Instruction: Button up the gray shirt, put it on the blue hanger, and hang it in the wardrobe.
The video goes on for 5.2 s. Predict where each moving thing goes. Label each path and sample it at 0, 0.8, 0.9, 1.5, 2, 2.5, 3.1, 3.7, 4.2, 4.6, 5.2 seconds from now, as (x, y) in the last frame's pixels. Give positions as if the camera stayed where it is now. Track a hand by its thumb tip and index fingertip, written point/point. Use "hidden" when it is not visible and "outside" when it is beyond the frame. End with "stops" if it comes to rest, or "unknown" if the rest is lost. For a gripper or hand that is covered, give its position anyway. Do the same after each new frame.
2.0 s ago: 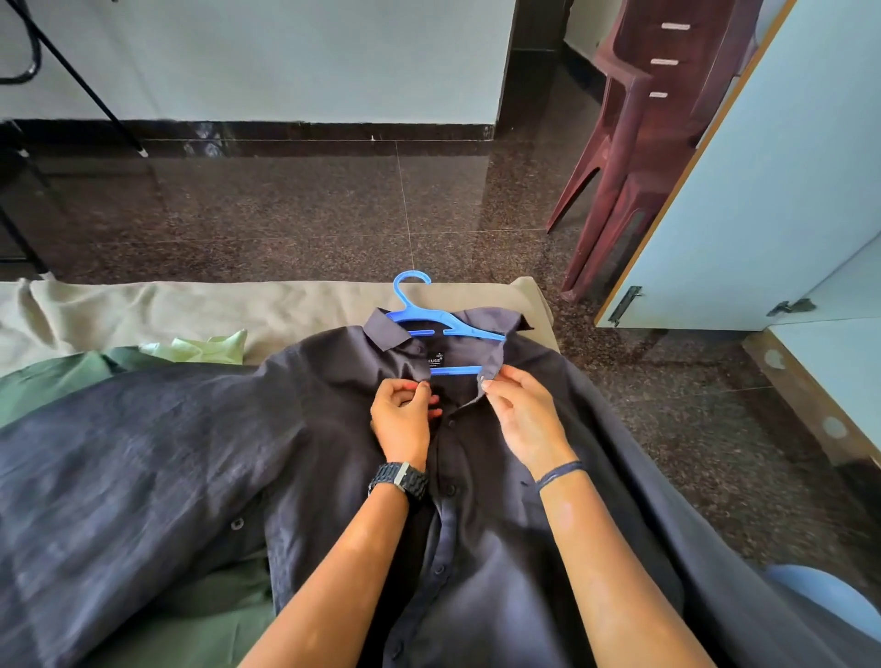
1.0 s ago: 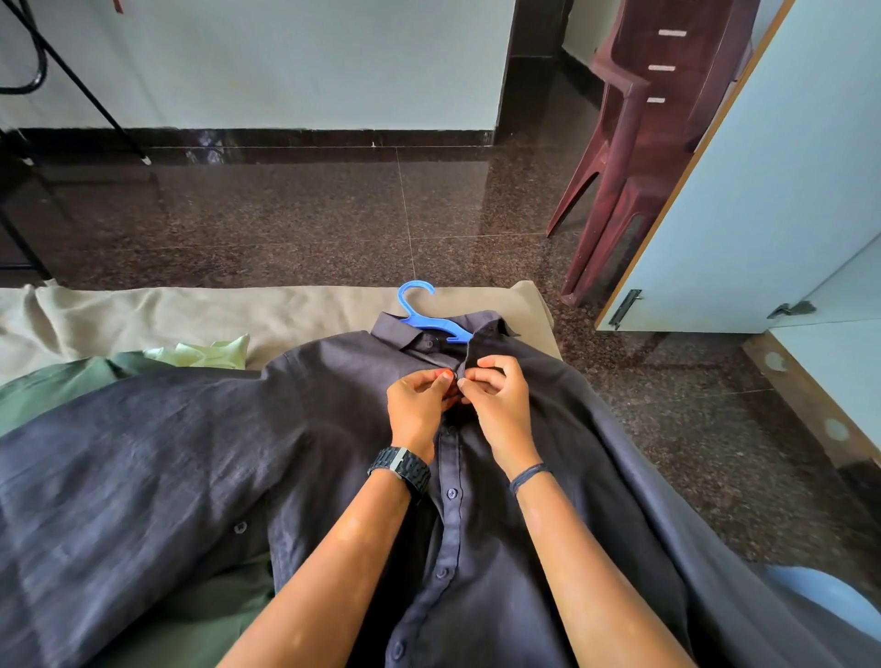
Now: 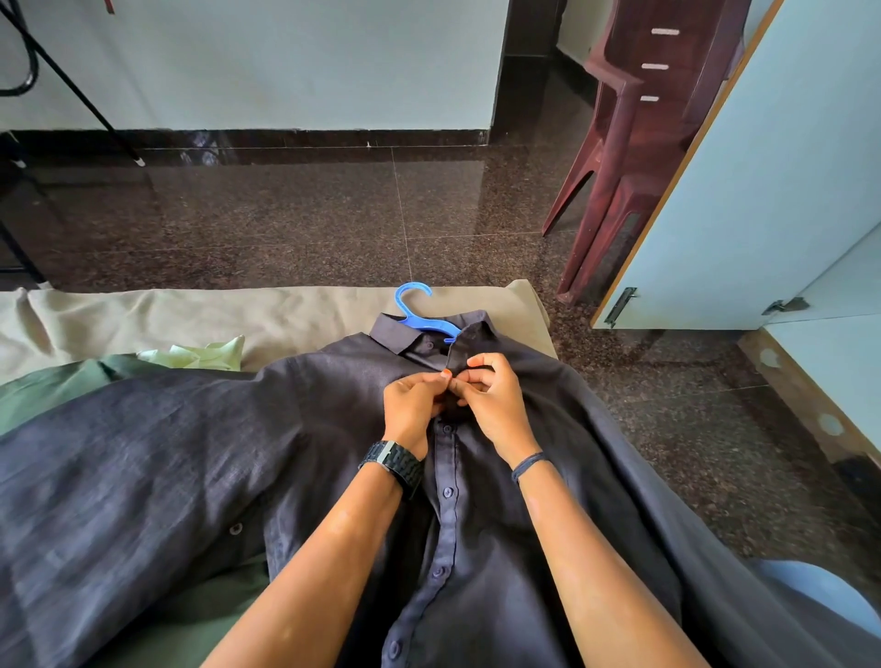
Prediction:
dark gray shirt: (447, 534) (448, 514) (447, 512) (447, 498) (448, 497) (449, 499) (449, 502) (448, 502) (449, 504) (449, 504) (448, 491)
left hand: (448, 378)/(455, 381) (420, 343)/(417, 358) (430, 351)/(416, 359) (436, 340)/(422, 348) (436, 336)/(438, 339) (439, 344)/(443, 346) (436, 352)/(442, 349) (440, 353)/(442, 353) (441, 349)/(447, 348) (439, 341)/(448, 350) (396, 318)/(370, 308)
right hand: (451, 381)/(466, 364) (454, 323)/(466, 358) (452, 326)/(465, 349) (457, 332)/(458, 332) (457, 341)/(454, 335) (449, 345)/(445, 341) (446, 348)/(440, 349) (453, 351)/(442, 347) (449, 352)/(443, 352) (451, 346)/(443, 348) (505, 324)/(508, 323)

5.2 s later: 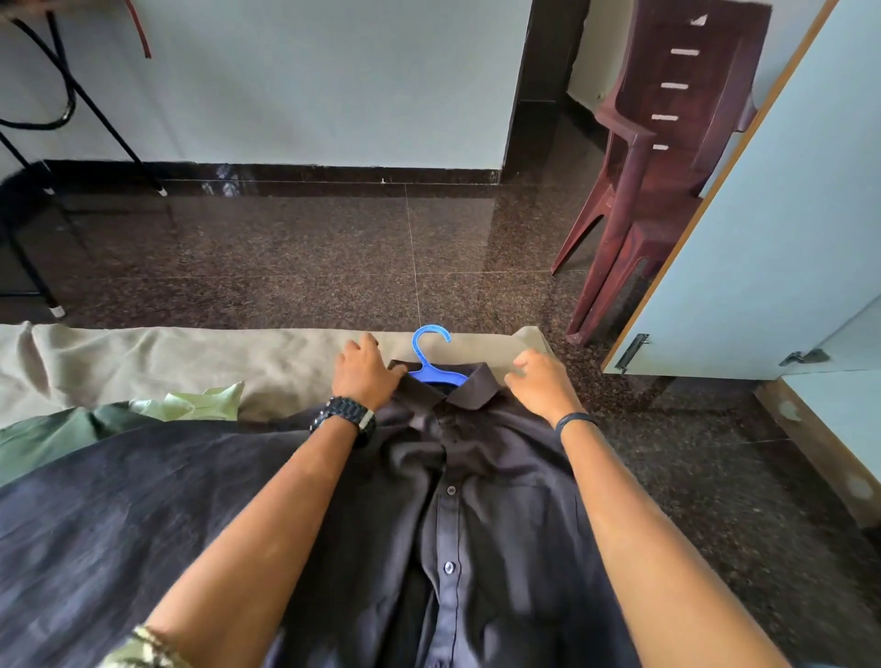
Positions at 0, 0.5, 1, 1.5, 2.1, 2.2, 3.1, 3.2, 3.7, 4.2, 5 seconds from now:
dark gray shirt: (449, 558) (450, 546) (573, 128) outside outside outside outside outside hidden hidden hidden
blue plastic hanger: (434, 373) (447, 349) hidden hidden hidden hidden hidden hidden hidden hidden hidden
left hand: (401, 366)/(375, 354) (426, 361)/(423, 339) unknown
right hand: (514, 376)/(517, 375) (499, 392)/(501, 386) unknown

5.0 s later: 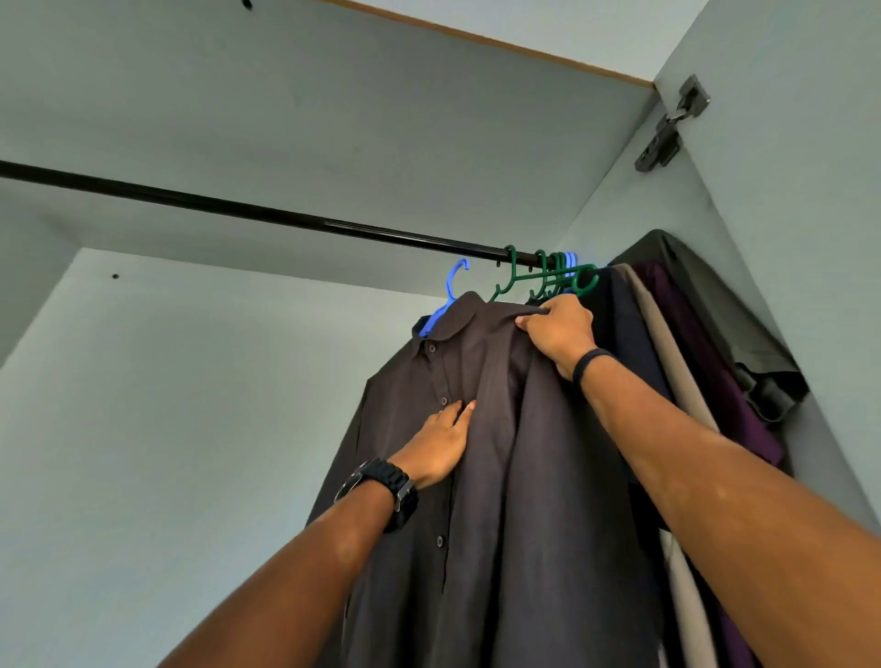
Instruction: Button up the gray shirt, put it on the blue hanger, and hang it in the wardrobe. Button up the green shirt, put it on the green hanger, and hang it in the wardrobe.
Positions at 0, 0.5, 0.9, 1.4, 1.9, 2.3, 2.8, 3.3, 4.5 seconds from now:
dark gray shirt: (489, 489) (498, 454) (507, 443) (517, 515) (575, 548) (575, 548) hidden hidden hidden
blue plastic hanger: (447, 303) (470, 272) (474, 241) (480, 262) (480, 262) hidden hidden hidden hidden
left hand: (461, 417)/(449, 399) (464, 356)/(468, 352) (468, 356)/(473, 357) (510, 456)/(497, 415) outside/(552, 610) unknown
right hand: (520, 314)/(528, 328) (509, 281)/(525, 276) (519, 275)/(526, 275) (539, 361)/(541, 351) outside/(682, 637) unknown

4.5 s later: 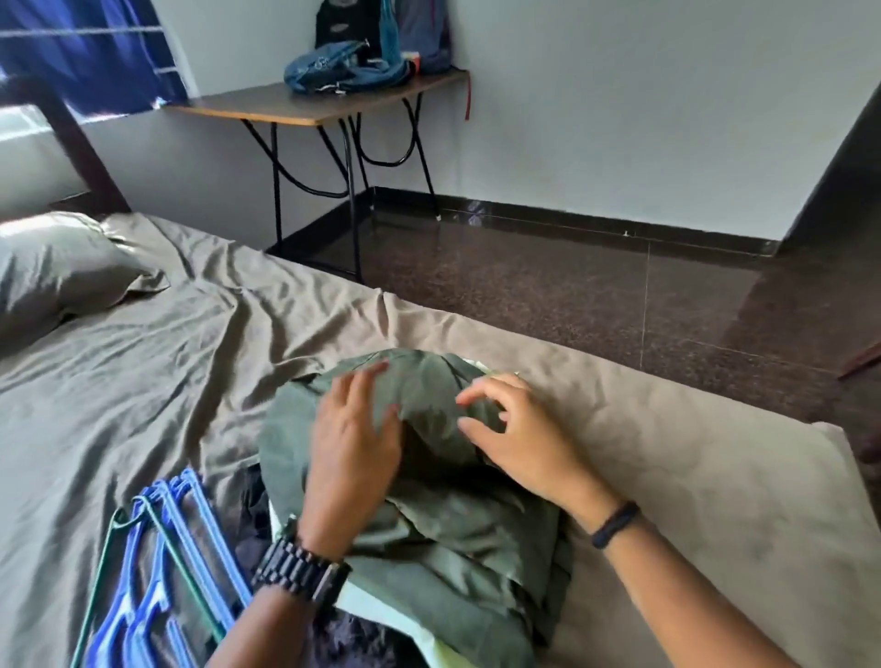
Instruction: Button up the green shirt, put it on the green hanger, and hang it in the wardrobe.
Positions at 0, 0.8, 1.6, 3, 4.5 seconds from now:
olive green shirt: (434, 496) (515, 475) (657, 513) outside hidden
left hand: (395, 399)/(383, 356) (426, 415)/(396, 375) (714, 496)/(728, 475) outside unknown
right hand: (456, 418)/(453, 394) (731, 447)/(697, 426) (722, 460)/(699, 415) outside unknown

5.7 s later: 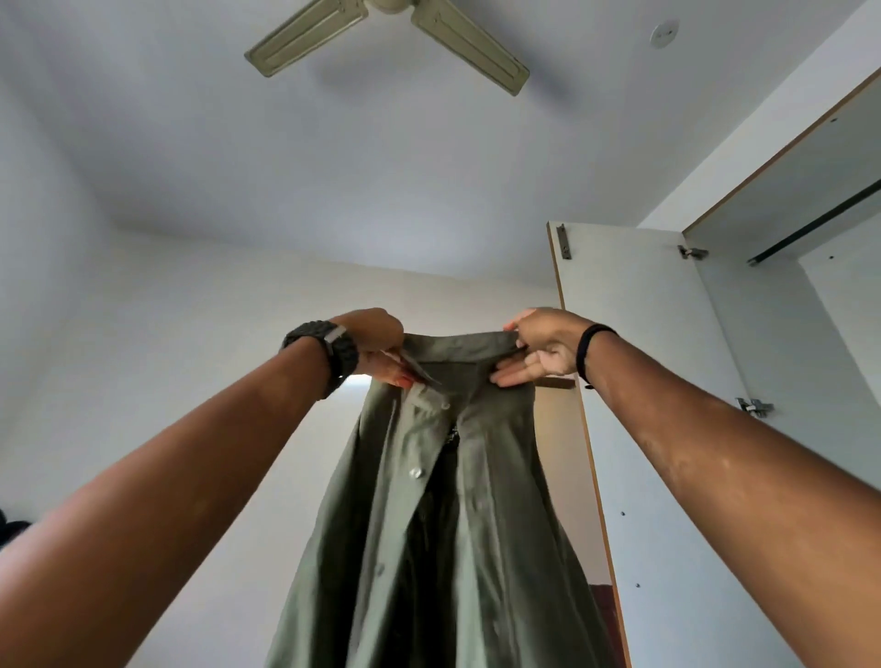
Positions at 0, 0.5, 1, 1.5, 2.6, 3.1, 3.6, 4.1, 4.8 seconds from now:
olive green shirt: (447, 523) (416, 487) outside outside hidden hidden hidden hidden hidden
left hand: (402, 354)/(410, 358) (365, 226)/(350, 239) (374, 540)/(357, 537) outside outside outside outside outside outside
right hand: (523, 343)/(501, 341) (491, 282)/(502, 288) (445, 541)/(447, 537) outside outside outside outside outside outside

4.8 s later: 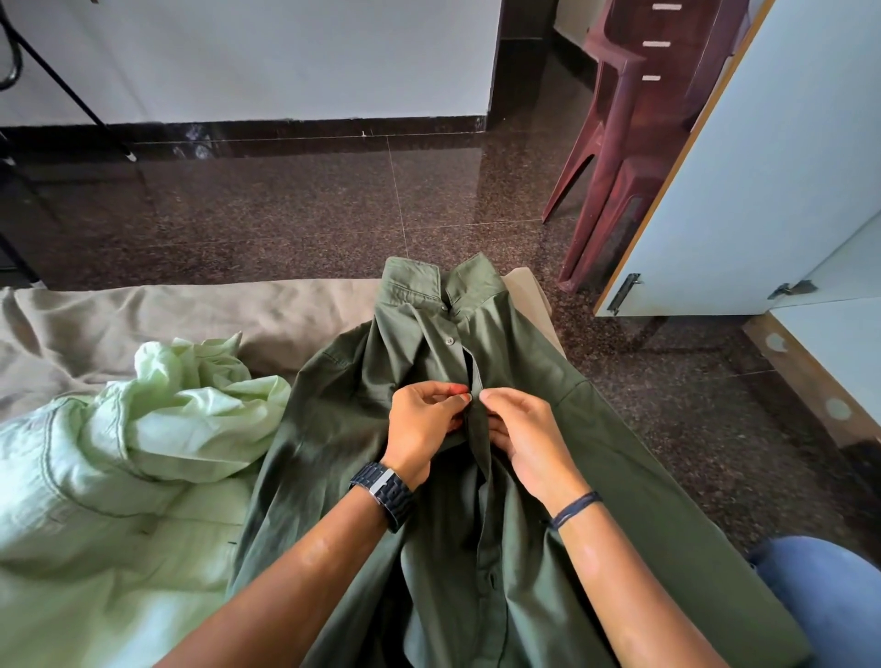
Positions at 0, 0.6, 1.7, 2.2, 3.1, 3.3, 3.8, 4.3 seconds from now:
olive green shirt: (468, 496) (467, 502) (473, 505) (474, 505) (476, 513) (464, 531) (466, 549) (467, 553)
left hand: (466, 396)/(468, 394) (457, 409)/(469, 407) (462, 410)/(452, 400) (460, 386)/(457, 379) (447, 395)/(460, 373) (435, 434)/(427, 408) (438, 470)/(437, 483) (458, 495)/(452, 499)
right hand: (482, 394)/(475, 396) (470, 405)/(469, 403) (473, 407)/(471, 402) (472, 393)/(476, 397) (478, 394)/(477, 383) (466, 449)/(468, 437) (461, 502)/(485, 479) (499, 479)/(497, 493)

